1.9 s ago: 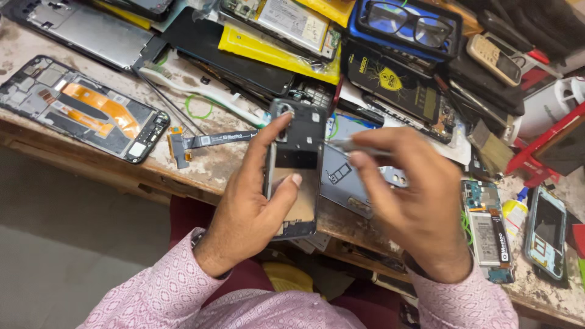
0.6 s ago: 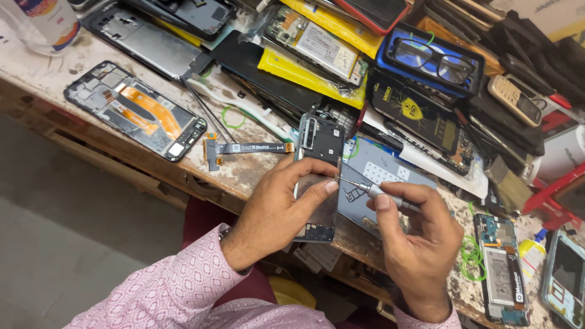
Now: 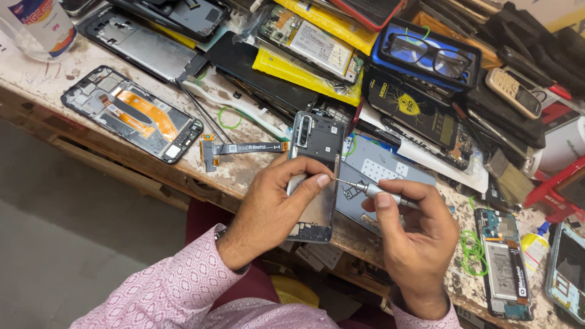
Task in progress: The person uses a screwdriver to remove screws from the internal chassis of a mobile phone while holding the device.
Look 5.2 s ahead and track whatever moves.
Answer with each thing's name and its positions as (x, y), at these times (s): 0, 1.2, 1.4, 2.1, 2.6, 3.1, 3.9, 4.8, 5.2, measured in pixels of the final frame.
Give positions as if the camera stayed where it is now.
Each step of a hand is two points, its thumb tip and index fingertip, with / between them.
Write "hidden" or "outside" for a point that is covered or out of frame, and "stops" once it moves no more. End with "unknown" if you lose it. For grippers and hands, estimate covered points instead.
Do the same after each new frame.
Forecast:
black smartphone with back cover removed: (313, 177) (314, 178) (313, 179) (306, 160) (307, 162) (301, 163) (300, 164) (297, 161) (297, 159)
silver precision screwdriver: (377, 192) (374, 193) (372, 195) (372, 230) (360, 232) (347, 235) (350, 233) (351, 231) (348, 226)
left hand: (324, 180)/(325, 176) (323, 176)/(324, 179) (323, 177)/(325, 177) (315, 173)/(314, 172) (319, 177)/(318, 174) (313, 177)/(313, 177) (311, 178)/(311, 177) (306, 175)/(306, 175) (305, 177)/(305, 175)
right hand: (381, 196)/(386, 185) (377, 197)/(382, 187) (374, 199)/(380, 189) (379, 242)/(384, 230) (359, 243)/(364, 233) (352, 258)/(348, 243) (343, 244)/(352, 218) (352, 247)/(362, 216) (347, 235)/(349, 201)

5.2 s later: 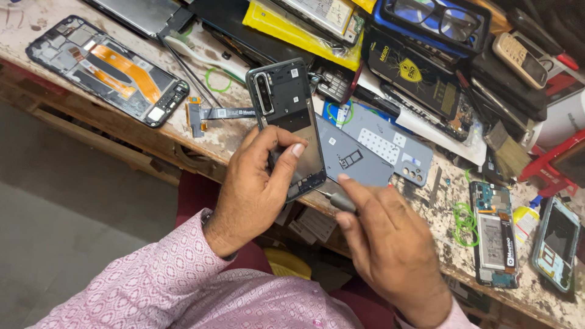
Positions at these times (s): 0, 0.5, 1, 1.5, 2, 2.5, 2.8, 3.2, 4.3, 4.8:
black smartphone with back cover removed: (288, 130) (288, 130) (286, 128) (294, 134) (302, 135) (301, 137) (300, 135) (283, 131) (280, 129) (279, 128)
silver precision screwdriver: (342, 202) (333, 197) (342, 195) (384, 194) (367, 171) (362, 171) (363, 170) (366, 192) (346, 189) (336, 180)
left hand: (297, 149)/(297, 147) (296, 146)/(296, 143) (294, 145)/(295, 141) (301, 146)/(304, 145) (307, 151)/(313, 150) (305, 150)/(311, 148) (305, 150)/(313, 147) (289, 143)/(296, 139) (286, 144)/(293, 138) (283, 143)/(291, 139)
right hand: (340, 211)/(344, 175) (344, 219)/(338, 193) (342, 209)/(348, 181) (371, 198)/(389, 174) (356, 177)/(371, 155) (354, 179)/(365, 156) (351, 177)/(364, 155) (356, 196)/(370, 179) (340, 194)/(345, 179) (346, 203)/(352, 174)

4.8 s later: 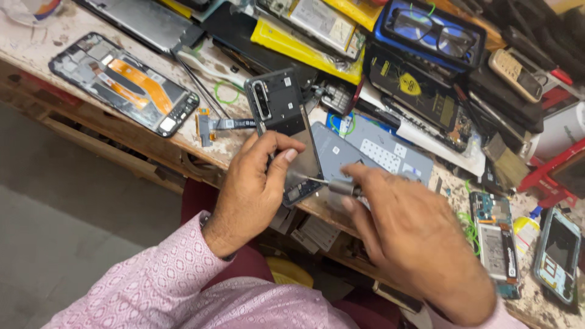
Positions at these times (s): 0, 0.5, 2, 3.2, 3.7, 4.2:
black smartphone with back cover removed: (285, 137) (286, 138) (296, 147) (304, 158) stops
silver precision screwdriver: (340, 186) (340, 184) (350, 173) (344, 168) stops
left hand: (289, 151)/(297, 147) (289, 153)/(296, 149) (291, 144)/(304, 155) (291, 144)/(301, 165) (290, 145)/(300, 165) (291, 143)/(311, 154)
right hand: (350, 208)/(355, 181) (342, 186)/(360, 178) (349, 185)/(360, 171) (348, 180)/(353, 165) stops

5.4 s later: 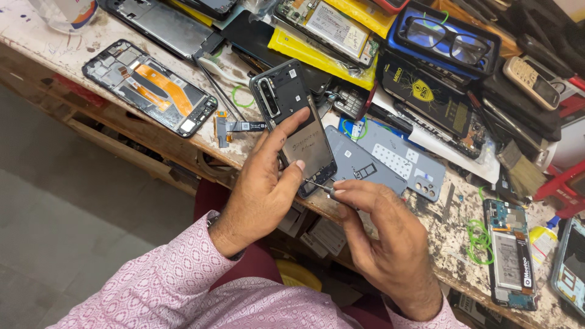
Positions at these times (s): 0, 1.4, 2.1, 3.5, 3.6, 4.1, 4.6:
black smartphone with back cover removed: (293, 128) (298, 124) (300, 120) (291, 114) (290, 118) (297, 135) (318, 152)
silver precision screwdriver: (335, 193) (344, 190) (342, 187) (387, 203) (385, 202) (397, 194) (389, 188)
left hand: (297, 165)/(304, 113) (300, 163)/(307, 106) (302, 162)/(307, 104) (299, 149)/(294, 91) (296, 150)/(293, 96) (313, 154)/(320, 135) (328, 168)/(332, 166)
right hand: (340, 208)/(344, 194) (351, 206)/(359, 181) (339, 199)/(349, 180) (379, 203)/(388, 191) (373, 202)/(384, 190) (384, 193)/(401, 178) (379, 190)/(402, 172)

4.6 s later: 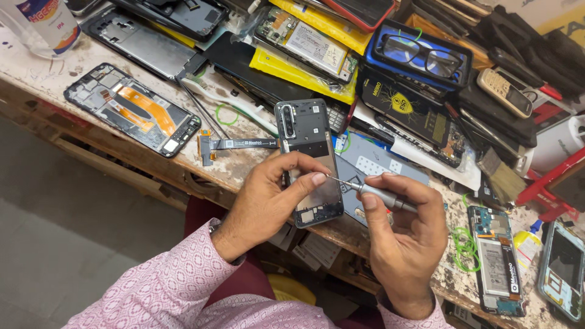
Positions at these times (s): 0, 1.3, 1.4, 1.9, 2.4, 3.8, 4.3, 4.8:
black smartphone with back cover removed: (309, 163) (304, 159) (295, 148) (286, 145) stops
silver precision screwdriver: (378, 195) (378, 197) (376, 202) (341, 222) (339, 218) (332, 222) (326, 221) (308, 217)
left hand: (319, 178)/(323, 175) (314, 171)/(313, 169) (305, 166)/(303, 164) (298, 163)/(293, 161) stops
right hand: (369, 197)/(390, 178) (369, 198)/(388, 180) (369, 205)/(387, 188) (332, 225)/(343, 209) (330, 222)/(339, 206) (323, 226)/(332, 212) (318, 226)/(328, 215) (312, 230)/(312, 215)

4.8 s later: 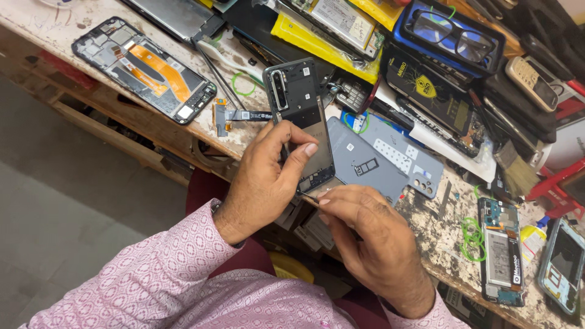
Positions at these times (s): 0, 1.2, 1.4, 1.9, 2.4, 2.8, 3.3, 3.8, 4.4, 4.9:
black smartphone with back cover removed: (300, 126) (305, 115) (311, 121) (318, 129) (329, 131) (327, 143) (353, 160) (351, 161) (349, 161) (341, 187)
silver precision screwdriver: (322, 204) (334, 205) (333, 205) (336, 207) (349, 213) (395, 205) (406, 196) (398, 196) (396, 194) (407, 200)
left hand: (310, 147)/(306, 145) (317, 141)/(312, 138) (323, 145)/(319, 143) (330, 149)/(326, 147) (334, 150)/(330, 149) (333, 148)/(334, 150) (338, 153)/(342, 164) (341, 159)/(344, 167) (335, 154)/(346, 161) (343, 189)/(337, 133)
right hand: (324, 217)/(327, 202) (335, 222)/(346, 199) (337, 223)/(340, 195) (348, 239)/(346, 211) (354, 236)/(355, 208) (394, 222)/(407, 207) (404, 212)/(421, 201) (399, 211)/(412, 201) (397, 210)/(410, 200) (411, 213)/(426, 206)

